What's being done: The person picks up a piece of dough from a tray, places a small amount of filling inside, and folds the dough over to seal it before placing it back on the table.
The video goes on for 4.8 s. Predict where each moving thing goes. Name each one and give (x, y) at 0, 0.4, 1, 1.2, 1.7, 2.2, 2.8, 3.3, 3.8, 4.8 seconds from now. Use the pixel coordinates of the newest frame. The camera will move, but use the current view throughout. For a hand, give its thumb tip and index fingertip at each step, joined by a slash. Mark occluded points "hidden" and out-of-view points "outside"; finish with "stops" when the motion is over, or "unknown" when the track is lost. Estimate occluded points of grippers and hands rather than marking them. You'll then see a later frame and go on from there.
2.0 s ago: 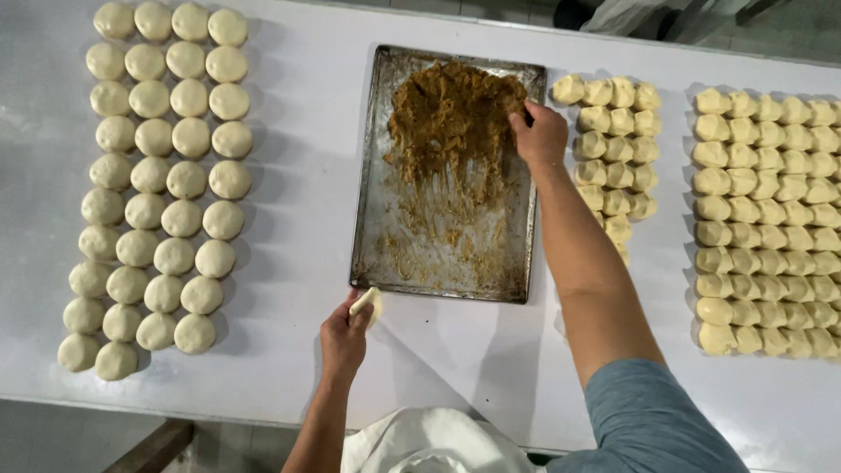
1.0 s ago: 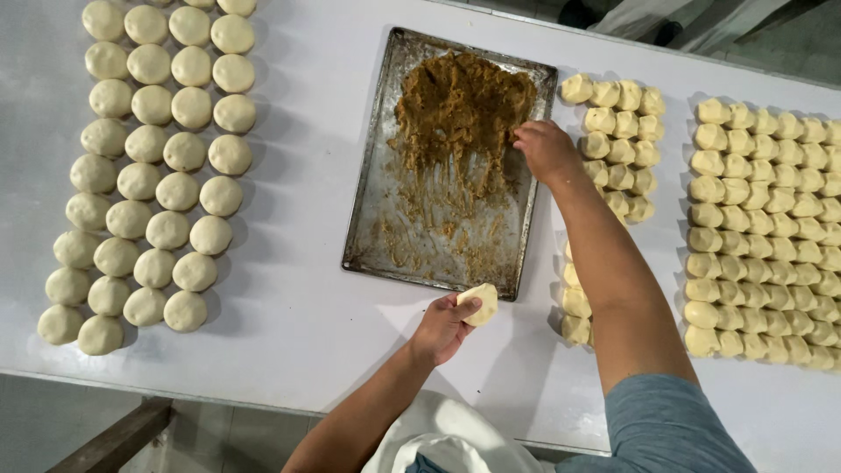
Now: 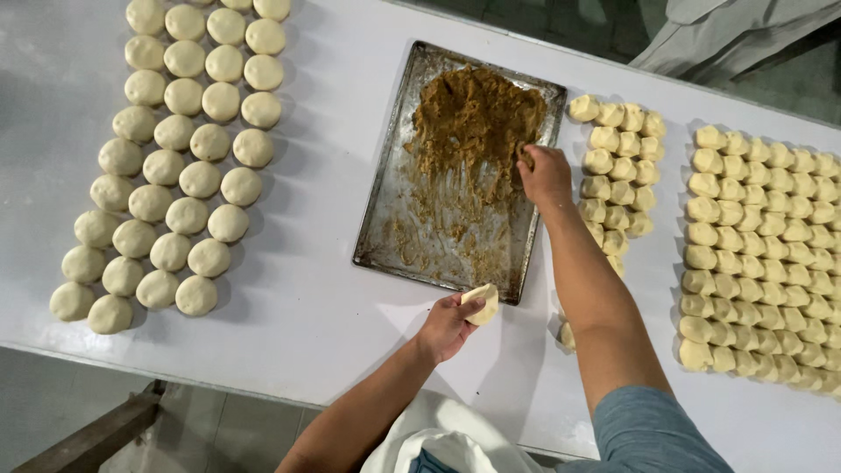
pale dough piece: (480, 304) (450, 293) (422, 327) (413, 333) (413, 323) (400, 336) (397, 323) (394, 327) (402, 323) (410, 335)
left hand: (479, 300)/(486, 294) (446, 284)/(454, 288) (421, 320)/(436, 309) (417, 336)/(428, 313) (407, 322)/(401, 306) (401, 329)/(400, 320) (390, 324)/(389, 319) (390, 326)/(388, 312) (396, 333)/(397, 326) (326, 368)/(330, 358)
right hand: (518, 163)/(529, 146) (516, 254)/(508, 235) (432, 336)/(439, 325) (434, 347)/(426, 338) (415, 333)/(421, 314) (414, 341)/(411, 321) (405, 319)/(406, 306) (404, 343)/(398, 308) (408, 329)/(405, 328) (409, 344)/(414, 320)

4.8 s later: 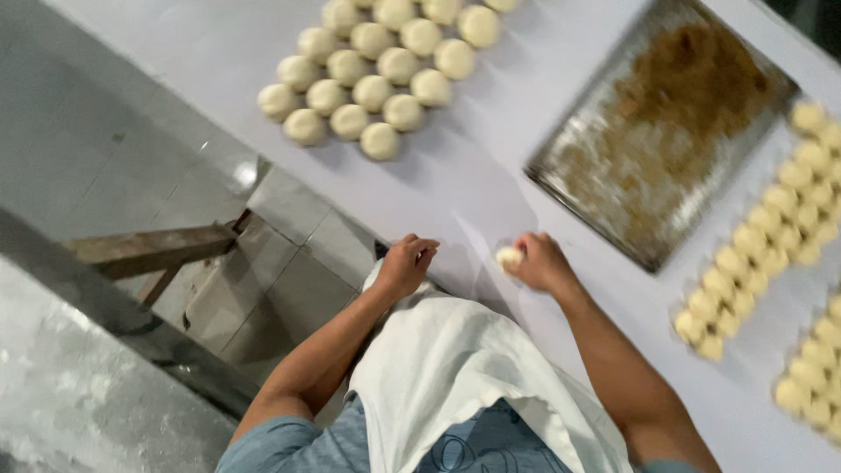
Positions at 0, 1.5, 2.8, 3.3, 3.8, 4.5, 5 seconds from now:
pale dough piece: (509, 259) (345, 129) stops
pale dough piece: (808, 117) (834, 102) (573, 246) (566, 266) (574, 271) (575, 206) (566, 209)
left hand: (430, 250)/(436, 244) (349, 225)/(340, 225) (518, 289)/(545, 262) (535, 275)/(546, 244) (540, 280)/(539, 264) (552, 215)/(541, 209) (553, 215)/(543, 210)
right hand: (502, 267)/(514, 248) (772, 136)/(787, 116) (549, 213)/(567, 203) (556, 265)/(555, 258) (653, 115)/(659, 91) (624, 103)/(620, 99) (650, 122)/(645, 121)

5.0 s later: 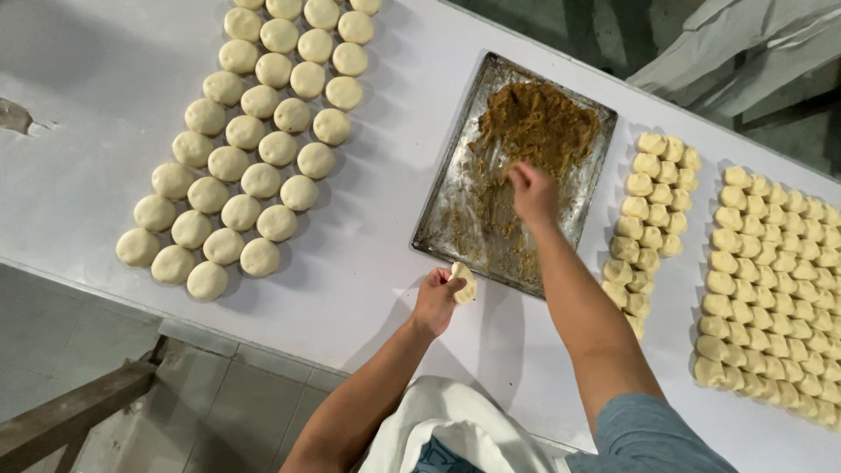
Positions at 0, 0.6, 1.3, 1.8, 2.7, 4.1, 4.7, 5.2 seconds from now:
pale dough piece: (461, 282) (461, 282) (451, 287) (448, 277) (457, 280) (447, 307) (446, 320) (447, 316)
left hand: (462, 279)/(452, 277) (455, 274)/(447, 274) (447, 271)/(459, 264) (443, 273)/(451, 268) (449, 271)/(461, 267) (437, 309)/(443, 296) (446, 319)/(447, 316) (446, 315)/(446, 309)
right hand: (513, 176)/(510, 174) (502, 184)/(504, 178) (472, 296)/(464, 289) (506, 252)/(501, 243) (515, 196)/(514, 196) (446, 311)/(453, 297) (462, 312)/(460, 302) (459, 316)/(456, 305)

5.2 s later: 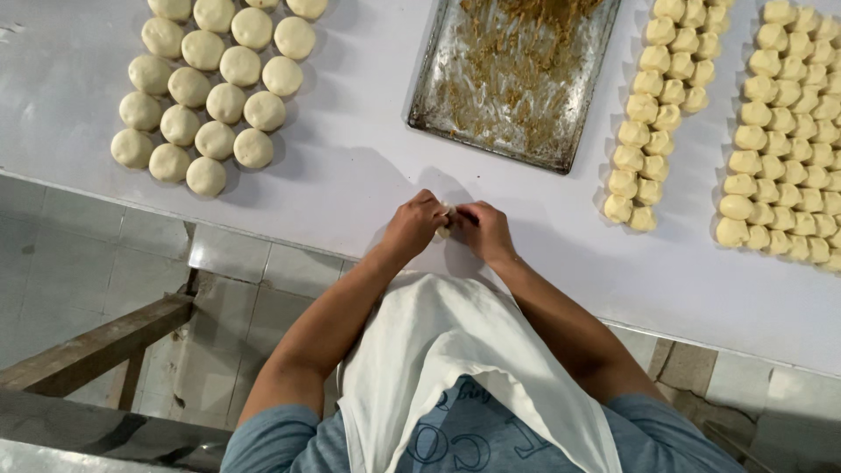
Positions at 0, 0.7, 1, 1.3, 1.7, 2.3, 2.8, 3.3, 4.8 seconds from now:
pale dough piece: (445, 221) (442, 212) (448, 213) (434, 225) (432, 227) (255, 201) (220, 182) stops
pale dough piece: (618, 208) (618, 208) (618, 208) (618, 208) (618, 208) (618, 208) (618, 208) (611, 197) (490, 218)
left hand: (444, 219)/(443, 213) (441, 225)/(445, 219) (439, 227)/(441, 225) (424, 230)/(426, 227) (411, 235)/(420, 228) (293, 238)/(299, 231) (251, 210)/(245, 196) (363, 190)/(370, 207) (472, 237)/(476, 212)
right hand: (458, 220)/(455, 211) (454, 226)/(449, 216) (453, 225)/(455, 226) (457, 234)/(453, 234) (436, 228)/(444, 200) (262, 217)/(245, 210) (390, 203)/(392, 193) (598, 211)/(601, 190) (488, 214)/(493, 198)

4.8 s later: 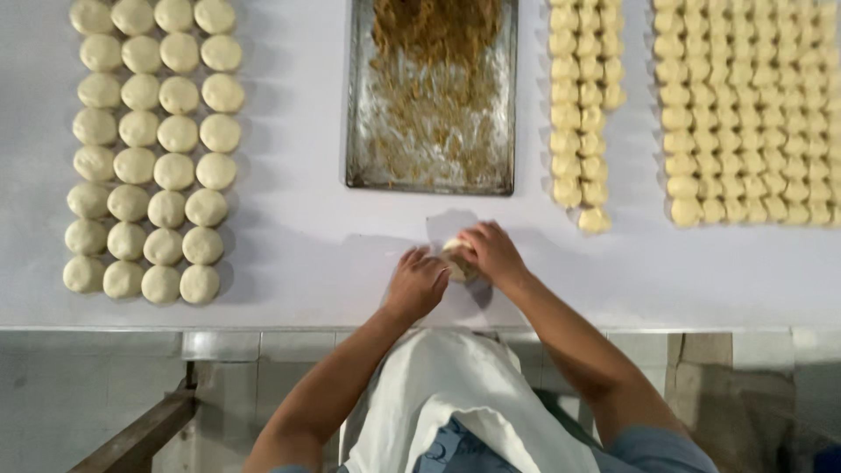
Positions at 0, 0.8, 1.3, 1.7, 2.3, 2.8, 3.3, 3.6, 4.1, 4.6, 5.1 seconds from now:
pale dough piece: (460, 258) (430, 220) (428, 216) (428, 214) (400, 225) (395, 245) (405, 250) (405, 252) (415, 268) (415, 263) (405, 261)
left hand: (448, 278)/(446, 254) (426, 219)/(431, 215) (426, 217)/(429, 210) (428, 212)/(432, 206) (381, 211)/(408, 208) (395, 234)/(407, 222) (401, 251)/(408, 234) (399, 249)/(400, 245) (411, 268)/(408, 260) (413, 268)/(414, 267) (412, 274)/(405, 253)
right hand: (460, 251)/(461, 234) (404, 52)/(404, 28) (376, 77)/(387, 68) (380, 110)/(381, 100) (426, 226)/(417, 208) (418, 246)/(404, 238) (419, 246)/(414, 223) (411, 257)/(411, 238) (427, 260)/(419, 249) (426, 265)/(421, 254) (420, 269)/(412, 248)

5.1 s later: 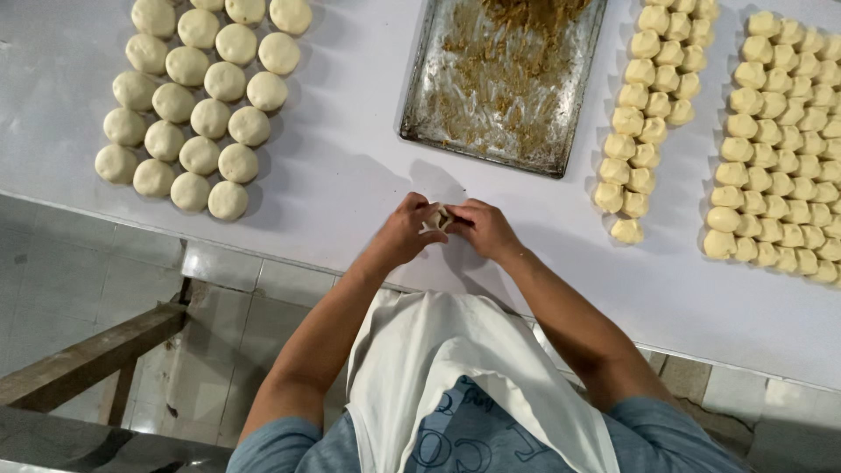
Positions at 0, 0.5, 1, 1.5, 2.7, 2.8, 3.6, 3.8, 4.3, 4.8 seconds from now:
metal tray with brown filling: (505, 58) (505, 58) (505, 58) (505, 58) (476, 29) (497, 47) (497, 109) (500, 135) (449, 81) (480, 15)
pale dough piece: (436, 218) (441, 213) (432, 223) (409, 124) outside stops
left hand: (440, 233)/(437, 211) (431, 229)/(437, 225) (417, 226)/(428, 221) (331, 198)/(333, 191) (381, 113)/(384, 121) (398, 116)/(396, 130) (397, 196)/(397, 194) (330, 120)/(331, 122) (348, 138)/(361, 143) (341, 55)/(336, 68)
right hand: (448, 229)/(445, 208) (451, 222)/(448, 223) (436, 220)/(440, 201) (405, 126)/(407, 107) (565, 148)/(572, 158) (569, 168)/(568, 183) (536, 203)/(549, 186) (608, 171)/(600, 155) outside (538, 134)/(550, 130)

